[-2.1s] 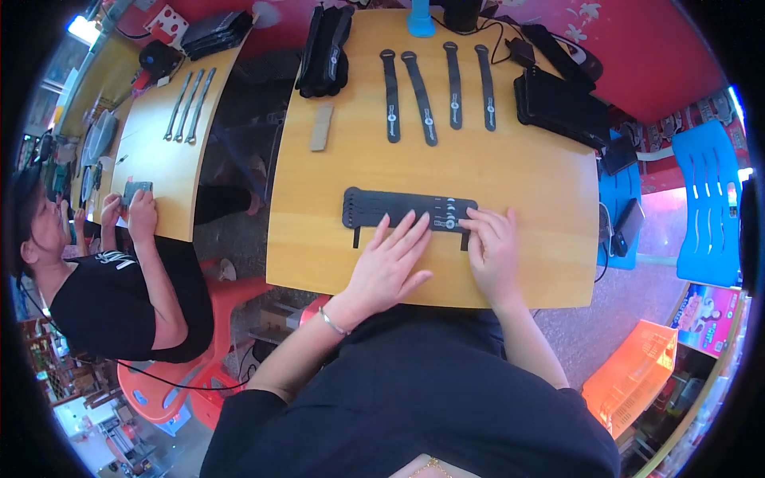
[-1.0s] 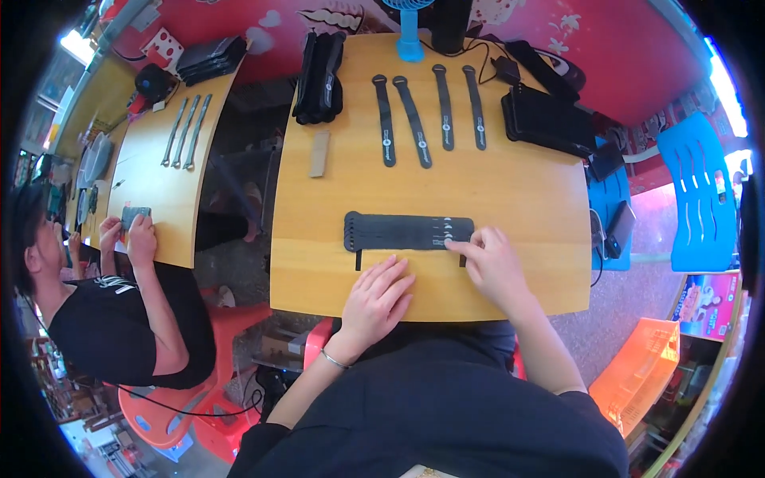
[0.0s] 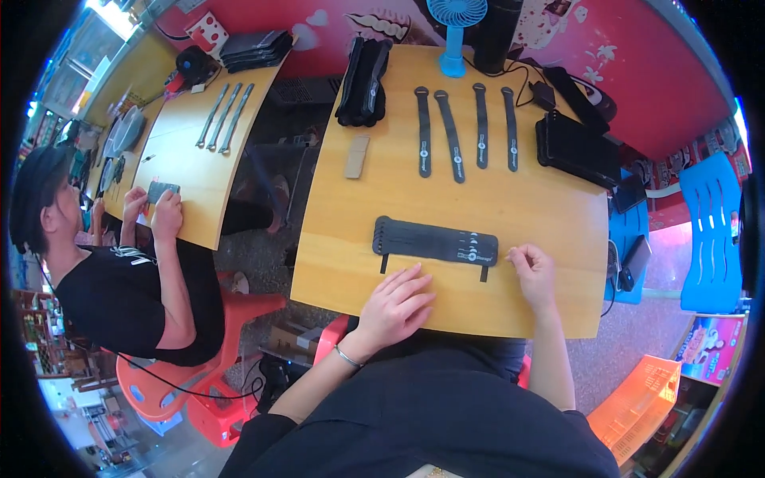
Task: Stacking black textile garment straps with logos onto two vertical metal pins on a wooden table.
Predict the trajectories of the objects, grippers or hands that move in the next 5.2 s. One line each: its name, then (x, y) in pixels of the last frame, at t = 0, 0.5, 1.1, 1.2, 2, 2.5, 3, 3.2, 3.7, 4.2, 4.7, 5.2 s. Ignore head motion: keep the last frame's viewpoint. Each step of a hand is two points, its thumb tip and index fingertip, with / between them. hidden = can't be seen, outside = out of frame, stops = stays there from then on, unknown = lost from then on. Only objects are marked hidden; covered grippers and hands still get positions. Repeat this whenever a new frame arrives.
black strap with white logo: (424, 131) (424, 131) (424, 131) (424, 131) (424, 131) (417, 135) (451, 168) (538, 194) (573, 225) (561, 227) stops
left hand: (430, 304)/(432, 293) (434, 303)/(432, 295) (433, 302)/(433, 294) (434, 302)/(433, 294) (436, 303)/(435, 293) (436, 302)/(435, 293) (437, 300)/(434, 293) (436, 301)/(434, 294) (208, 168)/(196, 164) (189, 168)/(189, 172) (184, 178)/(181, 200) (343, 172)/(350, 153)
right hand: (514, 247)/(513, 256) (528, 239)/(524, 250) (494, 202)/(491, 188) (466, 186)/(463, 167) (426, 162)/(424, 145) (439, 158)/(437, 129) (478, 200)/(479, 172) (542, 229)/(548, 209) (576, 255)/(584, 244) (572, 260)/(578, 247) (568, 258)/(573, 245) (564, 261)/(570, 250)

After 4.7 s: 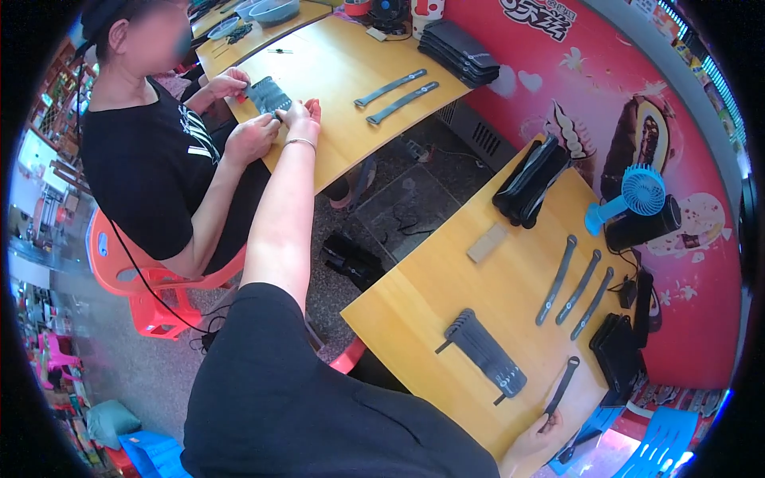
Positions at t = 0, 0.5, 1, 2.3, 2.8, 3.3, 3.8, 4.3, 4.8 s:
black strap with white logo: (559, 392) (566, 398) (484, 410) (498, 386) (497, 377) (497, 376) (497, 372) stops
left hand: (303, 98)/(282, 111) (492, 267)/(505, 252) (465, 371)/(482, 358) (443, 337)/(450, 334) (441, 329)/(446, 325) (441, 325)/(441, 320) (439, 322)/(439, 316) stops
right hand: (550, 416)/(559, 409) (547, 417)/(557, 413) (490, 414)/(497, 410) (514, 405)/(515, 400) (513, 400)/(517, 395) (513, 398)/(518, 394) (514, 394)/(518, 392) stops

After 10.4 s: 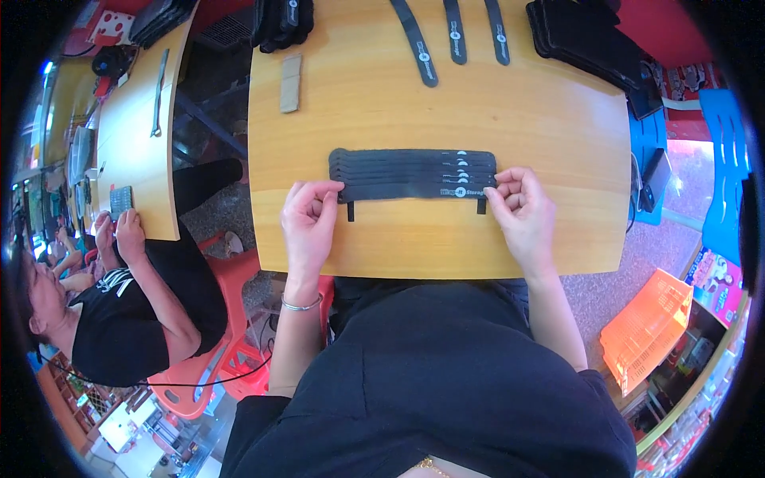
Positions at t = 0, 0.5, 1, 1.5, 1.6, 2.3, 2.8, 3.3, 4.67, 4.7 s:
black strap with white logo: (496, 22) (496, 22) (496, 22) (496, 22) (496, 22) (496, 22) (496, 22) (496, 22) (483, 238) (477, 257)
left hand: (335, 191)/(342, 183) (336, 190)/(342, 184) (335, 190)/(340, 185) (335, 190)/(340, 184) (335, 189)/(340, 184) (335, 190)/(338, 181) (394, 230)/(395, 187) (405, 239)/(401, 186) (456, 256)/(438, 181) (450, 255)/(429, 179)
right hand: (492, 187)/(503, 178) (492, 187)/(503, 178) (492, 187)/(505, 174) (494, 186)/(505, 173) (493, 188)/(505, 173) (500, 187)/(510, 170) (428, 245)/(427, 194) (475, 243)/(488, 187) (542, 256)/(535, 243) (533, 267)/(524, 255)

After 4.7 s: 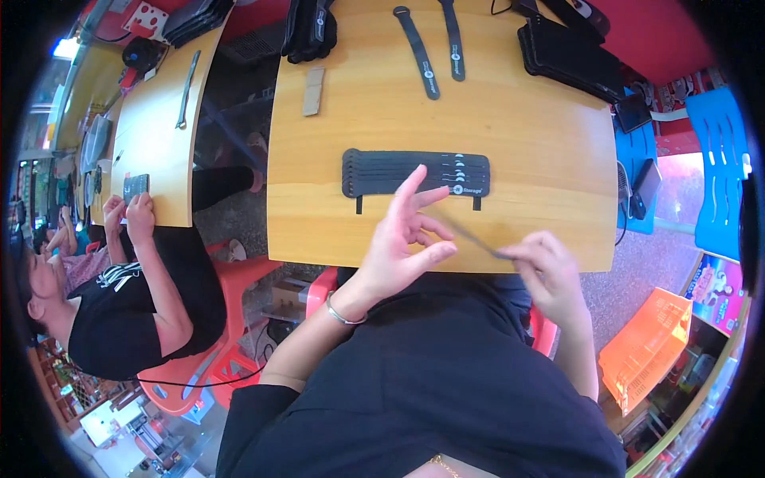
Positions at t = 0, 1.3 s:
black strap with white logo: (476, 240) (411, 188)
left hand: (451, 240)/(434, 172) (350, 200)/(351, 186)
right hand: (528, 256)/(518, 244) (498, 196)/(497, 187)

